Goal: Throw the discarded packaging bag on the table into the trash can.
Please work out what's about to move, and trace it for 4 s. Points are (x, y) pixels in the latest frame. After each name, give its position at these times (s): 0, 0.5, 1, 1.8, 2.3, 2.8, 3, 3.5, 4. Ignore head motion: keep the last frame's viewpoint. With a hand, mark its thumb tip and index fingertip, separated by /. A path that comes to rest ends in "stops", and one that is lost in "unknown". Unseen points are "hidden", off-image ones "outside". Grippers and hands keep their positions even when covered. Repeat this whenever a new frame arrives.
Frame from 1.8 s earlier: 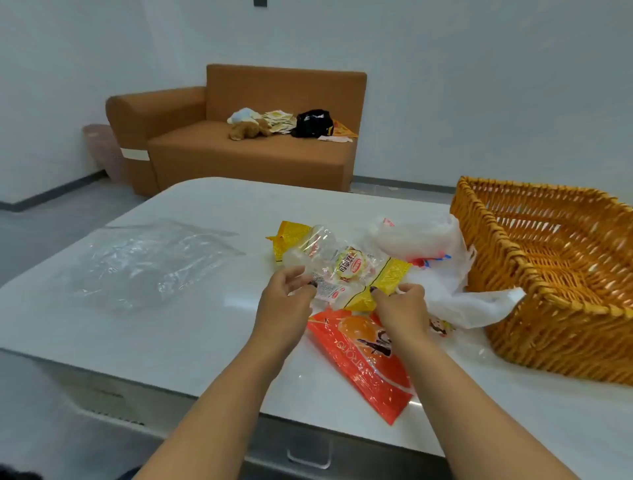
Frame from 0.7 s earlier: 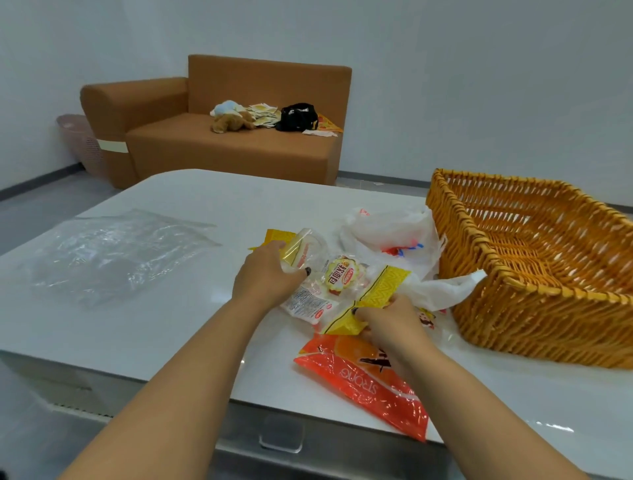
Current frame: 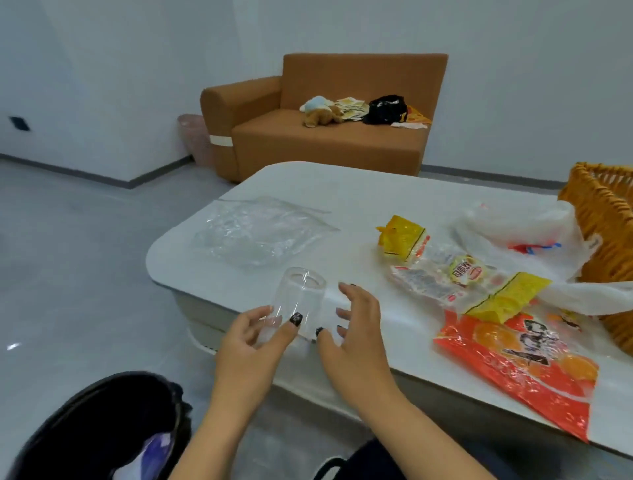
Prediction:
clear plastic cup: (298, 301) (143, 424) (193, 450) outside outside hidden hidden hidden hidden
yellow and clear snack bag: (460, 270) (460, 270) (460, 270) (460, 270) (460, 270) (460, 270) (446, 270) (448, 260) (488, 305)
left hand: (297, 324)/(278, 308) (155, 435)/(120, 436) (204, 466)/(174, 456) (222, 472)/(195, 479) (294, 343)/(290, 325) (442, 295)/(427, 290) (432, 282)/(413, 281) (425, 269)/(421, 273) (454, 285)/(461, 269)
right hand: (320, 329)/(333, 280) (225, 454)/(223, 395) (229, 475)/(229, 434) (239, 464)/(239, 428) (322, 342)/(312, 292) (531, 297)/(547, 284) (508, 290)/(520, 295) (499, 318)/(498, 296) (592, 265)/(578, 272)

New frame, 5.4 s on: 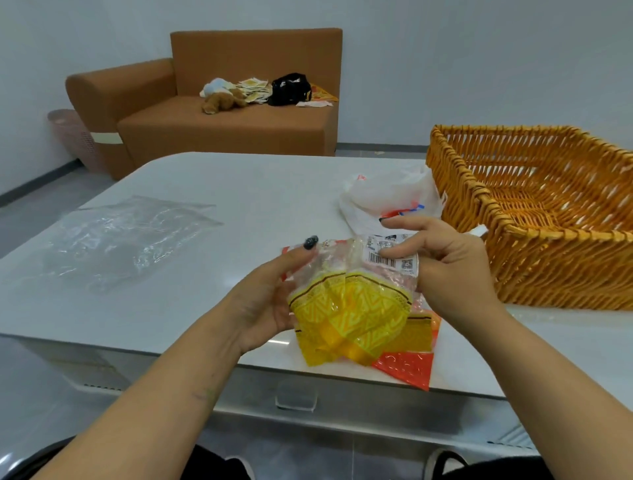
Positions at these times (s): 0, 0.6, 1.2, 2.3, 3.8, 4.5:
yellow and clear snack bag: (354, 300) (341, 285) (358, 282) (354, 286) (351, 241) (328, 256)
left hand: (316, 254)/(331, 258) (316, 257)/(309, 235) (345, 282)/(341, 255) (301, 219)/(343, 261) (346, 266)/(345, 257) (313, 266)/(321, 245)
right hand: (392, 255)/(385, 252) (349, 280)/(369, 235) (385, 266)/(382, 239) (413, 285)/(401, 298) (369, 243)/(363, 227) (350, 277)/(344, 234)

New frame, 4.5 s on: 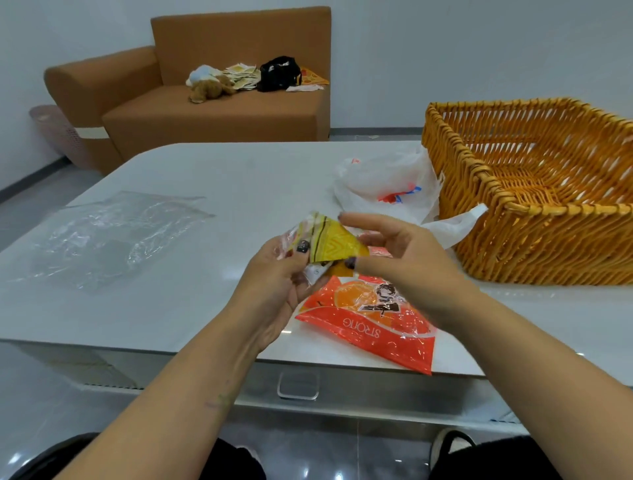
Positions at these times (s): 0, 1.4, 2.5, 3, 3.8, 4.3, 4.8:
yellow and clear snack bag: (324, 243) (287, 223) outside outside outside outside hidden
left hand: (308, 254)/(316, 232) (288, 197)/(305, 188) outside outside outside (145, 366)/(157, 348) (325, 267)/(297, 245)
right hand: (347, 264)/(338, 220) (324, 219)/(331, 192) (133, 468)/(172, 403) outside outside/(125, 446) (228, 360)/(208, 330) (408, 271)/(411, 232)

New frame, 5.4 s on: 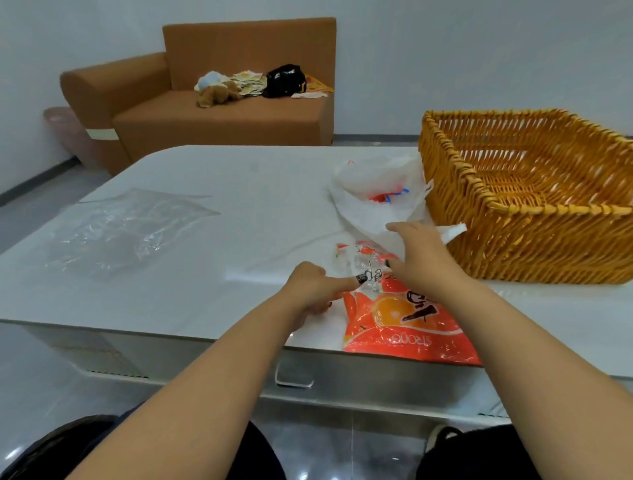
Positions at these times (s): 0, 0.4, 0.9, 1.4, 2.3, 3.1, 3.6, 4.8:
red and orange snack bag: (401, 312) (328, 304) (315, 295) (356, 240) (365, 223) (349, 258) (359, 313) (374, 258)
left hand: (365, 281)/(338, 282) (279, 275)/(287, 267) (282, 277)/(265, 262) (291, 249)/(261, 231) (308, 252)/(327, 231) (320, 252)/(301, 205) (328, 294)/(338, 280) (323, 277)/(338, 235)
right hand: (391, 257)/(388, 220) (401, 261)/(420, 221) (345, 288)/(346, 290) (390, 233)/(374, 198) (395, 246)/(376, 218) (378, 244)/(379, 227) (383, 290)/(367, 259) (396, 254)/(375, 239)

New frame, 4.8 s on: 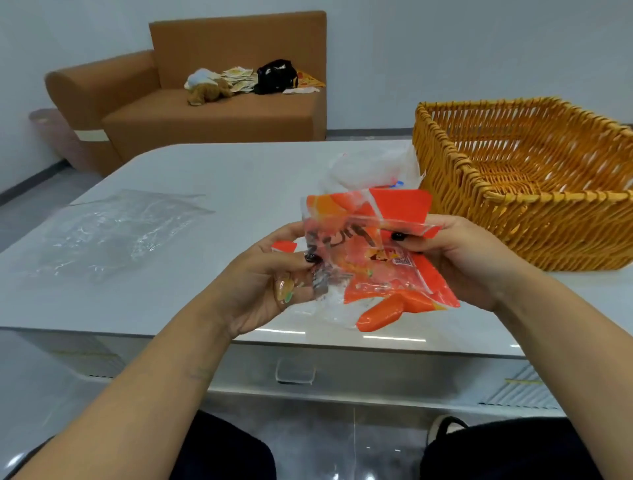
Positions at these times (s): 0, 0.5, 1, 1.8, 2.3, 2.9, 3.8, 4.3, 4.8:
red and orange snack bag: (371, 252) (341, 266) (355, 268) (343, 226) (349, 257) (343, 258) (371, 246) (370, 241) (366, 224)
left hand: (320, 273)/(334, 229) (298, 257)/(309, 245) (296, 254)/(326, 254) (317, 236)/(314, 219) (331, 252)/(330, 243) (326, 254)/(335, 243) (352, 252)/(346, 250) (353, 251)/(344, 252) (366, 242)/(351, 249)
right hand: (393, 247)/(372, 232) (379, 213)/(349, 233) (361, 260)/(360, 236) (355, 230)/(347, 230) (370, 255)/(354, 229) (375, 236)/(346, 220) (377, 238)/(375, 218) (377, 238)/(380, 217) (379, 232)/(375, 225)

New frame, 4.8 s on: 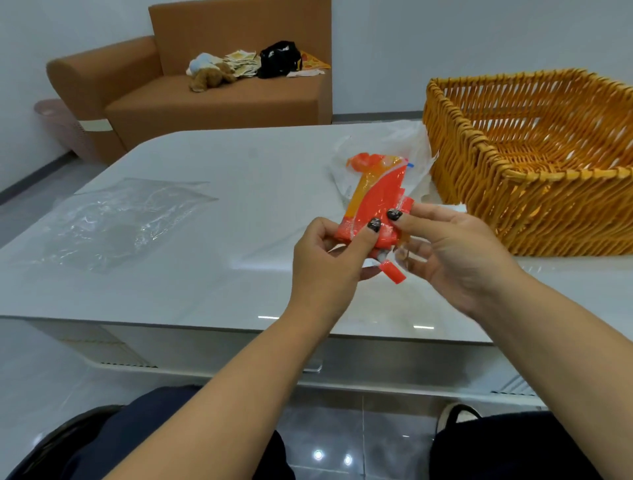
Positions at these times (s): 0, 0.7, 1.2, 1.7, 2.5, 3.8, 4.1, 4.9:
red and orange snack bag: (376, 206) (391, 237) (377, 262) (333, 243) (116, 393) outside outside hidden
left hand: (375, 226)/(359, 234) (369, 243)/(375, 212) (361, 242)/(363, 245) (328, 239)/(307, 212) (115, 395)/(90, 391) (89, 477)/outside (89, 441)/(103, 446) (329, 235)/(335, 244)
right hand: (390, 215)/(385, 208) (403, 233)/(382, 211) (391, 239)/(365, 239) (356, 213)/(346, 211) (137, 386)/(148, 377) (127, 446)/(138, 430) (143, 418)/(150, 395) (374, 248)/(372, 236)

